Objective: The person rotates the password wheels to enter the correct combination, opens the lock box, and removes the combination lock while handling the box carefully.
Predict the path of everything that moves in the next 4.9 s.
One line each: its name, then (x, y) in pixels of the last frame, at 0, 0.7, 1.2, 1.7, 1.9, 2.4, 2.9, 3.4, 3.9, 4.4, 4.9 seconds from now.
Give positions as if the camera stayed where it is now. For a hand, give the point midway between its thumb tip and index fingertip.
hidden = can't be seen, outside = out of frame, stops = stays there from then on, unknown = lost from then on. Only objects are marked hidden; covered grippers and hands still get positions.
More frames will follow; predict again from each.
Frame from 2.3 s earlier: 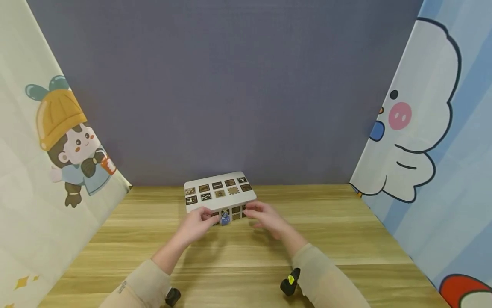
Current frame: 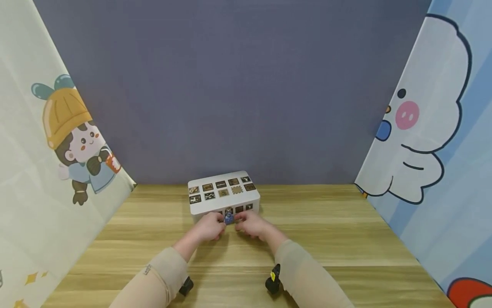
right hand: (235, 226) (235, 229) (236, 228) (240, 222) (241, 217) (242, 215) (237, 217) (235, 221) (234, 222) stops

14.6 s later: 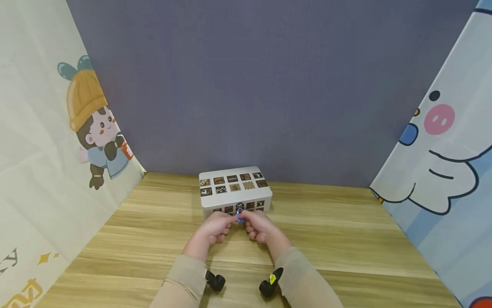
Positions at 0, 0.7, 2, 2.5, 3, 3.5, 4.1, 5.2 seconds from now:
right hand: (241, 220) (241, 220) (250, 216) (246, 220) stops

